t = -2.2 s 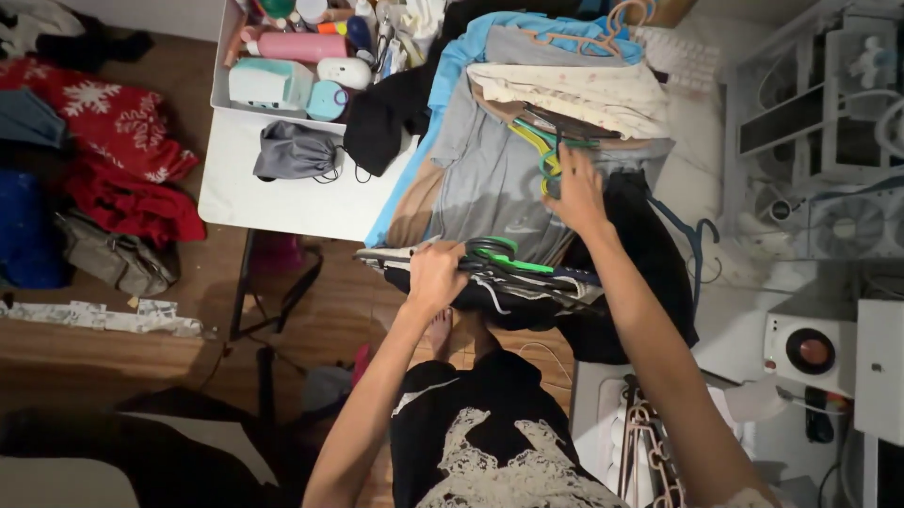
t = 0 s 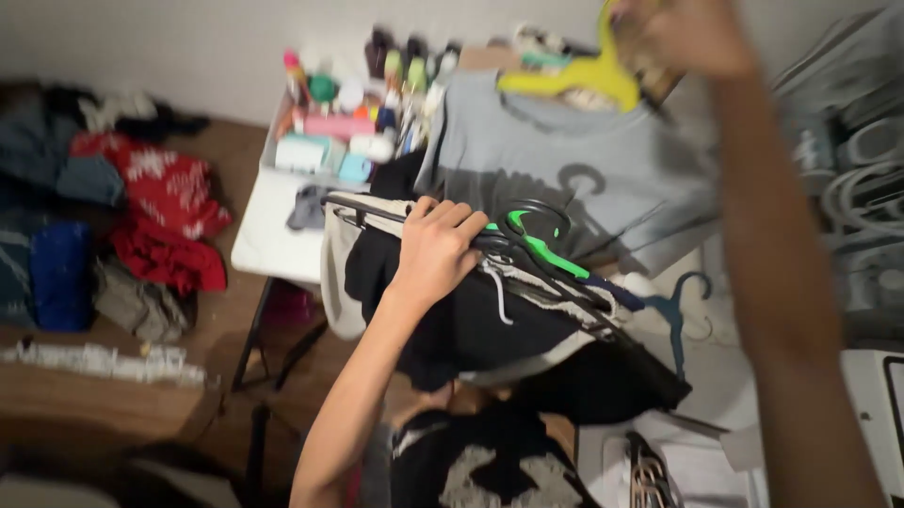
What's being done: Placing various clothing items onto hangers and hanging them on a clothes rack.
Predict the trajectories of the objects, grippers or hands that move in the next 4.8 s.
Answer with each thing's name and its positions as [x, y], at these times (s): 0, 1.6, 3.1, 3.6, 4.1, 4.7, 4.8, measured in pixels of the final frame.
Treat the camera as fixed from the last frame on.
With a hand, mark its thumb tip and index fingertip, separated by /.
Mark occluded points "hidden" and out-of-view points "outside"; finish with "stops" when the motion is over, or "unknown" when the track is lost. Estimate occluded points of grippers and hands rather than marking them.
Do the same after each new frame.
bunch of black and beige shorts on black hangers: [487, 313] [557, 181] [474, 298] [470, 266] [455, 233] [416, 255] [383, 255]
navy top on green hanger: [558, 261] [768, 8] [557, 245] [583, 179] [573, 88] [464, 69] [416, 39]
grey and tan tops on yellow and teal hangers: [565, 162] outside [548, 216] stops
left hand: [476, 257]/[479, 231] outside [479, 227]/[490, 196] [480, 168]/[497, 122] [442, 75]/[451, 23] [367, 75]/[351, 3] [299, 55]/outside
right hand: [623, 12]/[620, 4] outside unknown

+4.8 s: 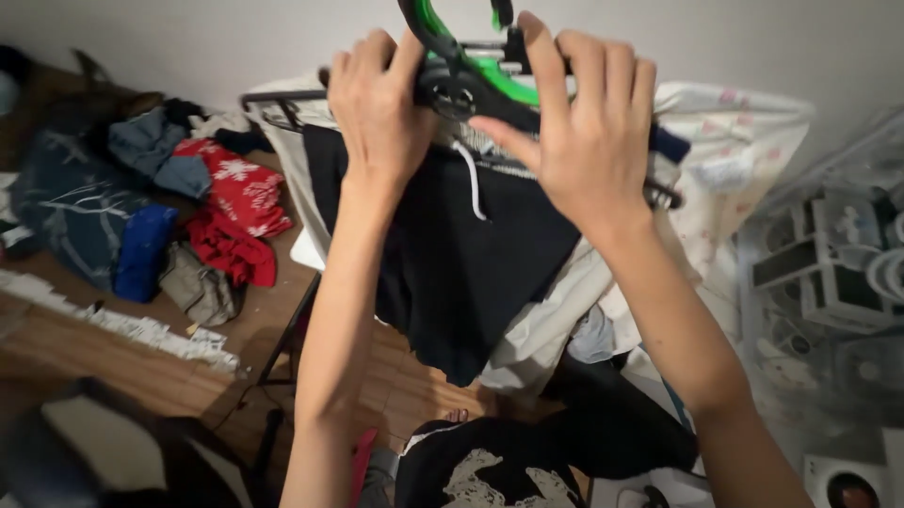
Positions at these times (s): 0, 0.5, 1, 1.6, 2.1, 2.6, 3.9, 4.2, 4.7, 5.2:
bunch of black and beige shorts on black hangers: [452, 247] [300, 376] outside outside outside outside outside outside outside outside
navy top on green hanger: [508, 87] [285, 236] outside hidden outside outside outside hidden outside outside
cream floral pants on black hanger: [713, 190] [481, 264] [377, 505] outside outside outside hidden hidden hidden hidden
left hand: [415, 92]/[422, 33] [193, 286]/[130, 237] outside unknown
right hand: [482, 126]/[543, 34] [294, 272]/[292, 192] outside unknown

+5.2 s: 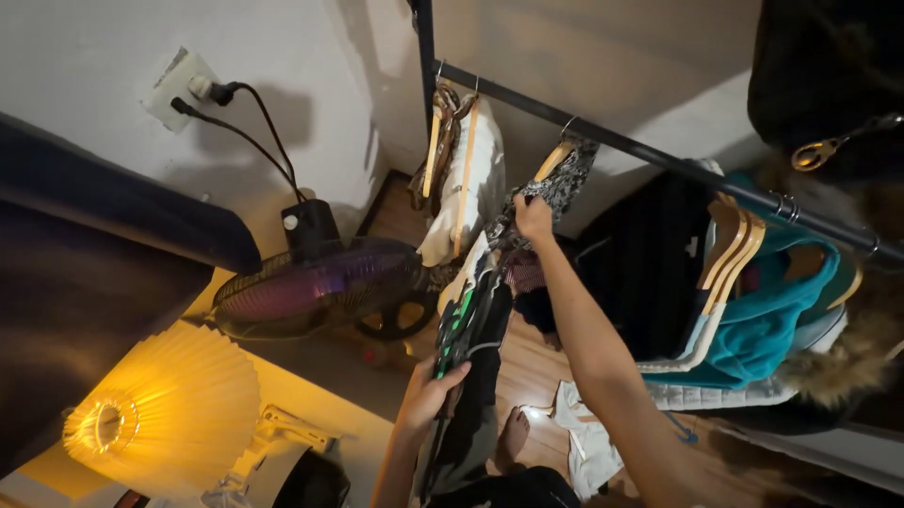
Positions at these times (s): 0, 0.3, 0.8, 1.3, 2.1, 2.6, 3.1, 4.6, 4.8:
bunch of black and beige shorts on black hangers: [469, 381] [495, 383] [541, 376] [563, 322] [434, 365] [429, 340] [443, 333] [497, 326] [476, 311]
navy top on green hanger: [456, 325] [502, 336] [552, 322] [589, 263] [388, 312] [395, 292] [425, 281] [493, 266] [475, 260]
cream floral pants on black hanger: [463, 275] [494, 313] [644, 319] [658, 342] [395, 264] [409, 232] [443, 231] [539, 231] [486, 225]
black-and-white patterned garment on wooden hanger: [548, 195] [542, 231] [604, 251] [647, 288] [700, 323] stops
white pleated garment on wooden hanger: [469, 176] [469, 176] [469, 176] [469, 176] [464, 178] [471, 172] [488, 174] [634, 253] [632, 253]
left hand: [467, 360]/[466, 361] [494, 373]/[485, 385] [505, 346]/[495, 352] [549, 298]/[543, 300] [412, 352]/[411, 363] [403, 336]/[404, 343] [424, 328]/[419, 335] [486, 317]/[478, 328] [481, 303]/[472, 314]
right hand: [518, 190]/[526, 195] [578, 220]/[589, 228] [656, 269]/[666, 275] [723, 301]/[726, 319] [441, 192]/[472, 172] [414, 166]/[432, 168] [459, 183]/[460, 188] [687, 283]/[690, 294] [581, 250]/[588, 241]

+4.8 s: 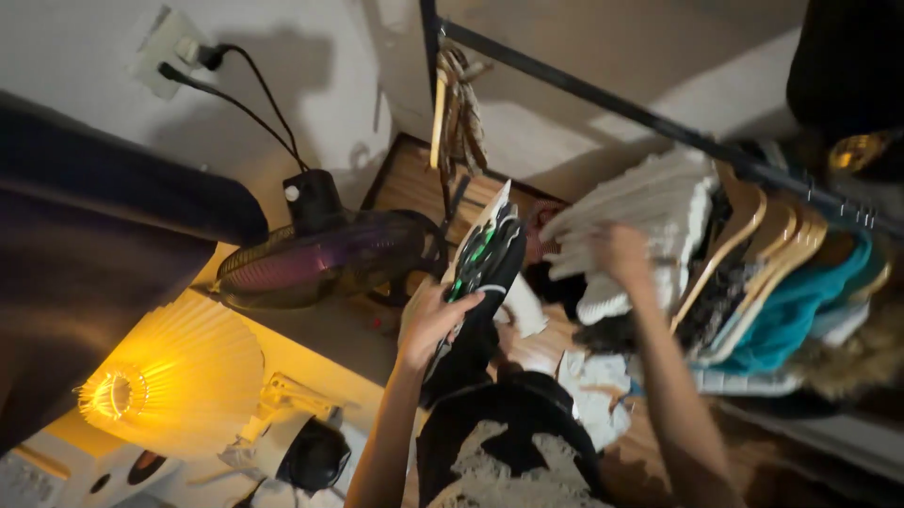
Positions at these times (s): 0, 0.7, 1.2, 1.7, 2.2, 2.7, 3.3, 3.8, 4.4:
bunch of black and beige shorts on black hangers: [473, 310] [433, 280] [527, 226] [552, 188] [541, 201] [560, 168] [533, 151] [533, 151] [533, 169]
navy top on green hanger: [473, 257] [403, 235] [521, 185] [548, 144] [539, 159] [556, 124] [522, 136] [522, 136] [509, 149]
cream floral pants on black hanger: [483, 226] [393, 185] [486, 162] [507, 142] [513, 146] [496, 176] [451, 161] stops
brown patterned scarf on wooden hanger: [452, 113] [471, 116] [628, 214] [623, 248] [613, 234] [608, 228] [441, 174] [434, 117] [455, 107]
left hand: [480, 298]/[471, 310] [423, 281]/[422, 287] [535, 195]/[534, 201] [564, 149]/[564, 157] [578, 120]/[576, 132] [569, 140]/[546, 138] [427, 192]/[421, 183] [433, 124]/[428, 103] [508, 176]/[491, 173]
right hand: [593, 239]/[601, 229] [466, 126]/[471, 124] [602, 238]/[611, 235] [610, 272]/[617, 268] [603, 255]/[608, 256] [585, 251]/[593, 254] [428, 211]/[428, 184] [464, 171]/[469, 147] [551, 192]/[544, 194]

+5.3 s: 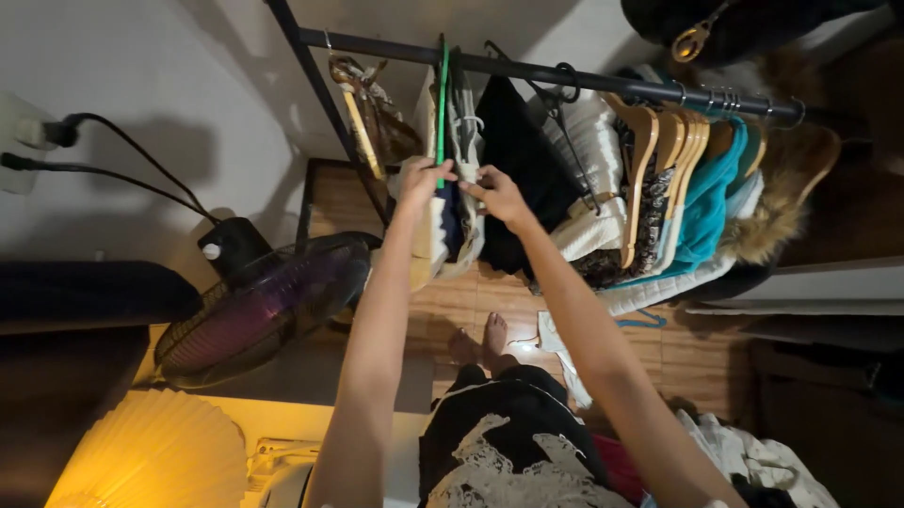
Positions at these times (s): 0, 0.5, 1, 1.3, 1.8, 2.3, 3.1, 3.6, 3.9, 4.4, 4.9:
bunch of black and beige shorts on black hangers: [497, 176] [525, 190] [560, 165] [560, 165] [560, 165] [560, 165] [681, 94] outside [652, 75] [801, 116] hidden
navy top on green hanger: [445, 155] [425, 150] [447, 168] [471, 162] [504, 156] [501, 163] [602, 285] [628, 275] [592, 264] [559, 266] [659, 338]
cream floral pants on black hanger: [427, 212] [399, 239] [416, 230] [419, 206] [422, 183] [444, 168] [534, 157] [533, 115] [467, 81] [509, 91] hidden
left hand: [450, 159]/[447, 165] [413, 168]/[419, 163] [443, 169]/[438, 173] [414, 156]/[416, 165] [419, 189]/[424, 168] [446, 175]/[444, 164] [547, 176]/[514, 143] [536, 151]/[489, 135] [436, 141]/[395, 136] [474, 178]/[442, 128] [673, 333]/[684, 325]
right hand: [463, 184]/[477, 164] [545, 197]/[556, 166] [441, 183]/[441, 171] [486, 180]/[487, 176] [536, 182]/[537, 159] [527, 173]/[525, 138] [663, 293]/[659, 297] [684, 332]/[681, 335] [647, 296]/[645, 296] [620, 278]/[615, 275] [724, 389]/[721, 378]

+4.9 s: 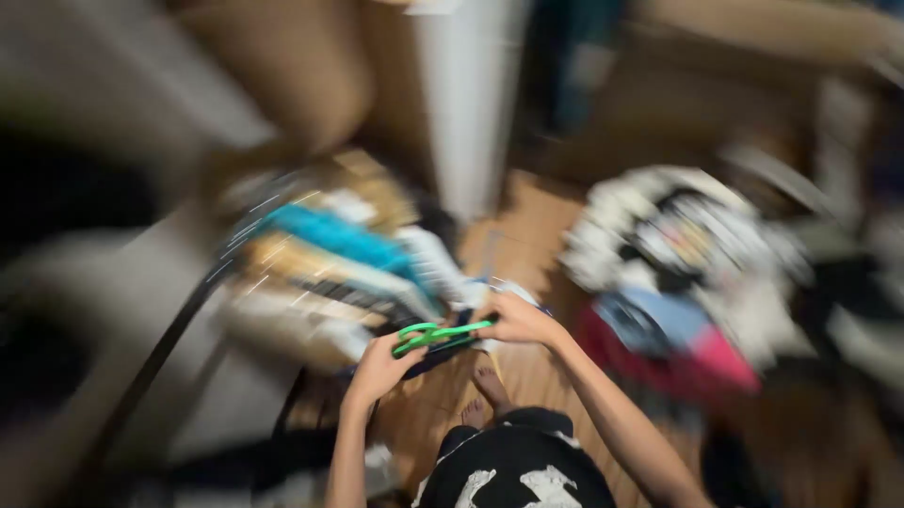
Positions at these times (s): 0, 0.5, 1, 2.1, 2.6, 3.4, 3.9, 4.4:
navy top on green hanger: [441, 346] [635, 343] [813, 421] outside outside outside stops
white cartoon-print garment: [699, 247] [699, 247] [699, 247] [699, 247] [699, 247] [708, 220] [690, 221] [808, 129]
left hand: [426, 356]/[424, 337] [655, 336]/[660, 333] outside outside outside [784, 247]/[778, 239] [715, 223]/[735, 186] [867, 120]/[876, 91]
right hand: [479, 334]/[472, 327] [705, 376]/[700, 360] outside outside outside [723, 244]/[740, 222] [705, 228]/[695, 215] outside/[901, 87]

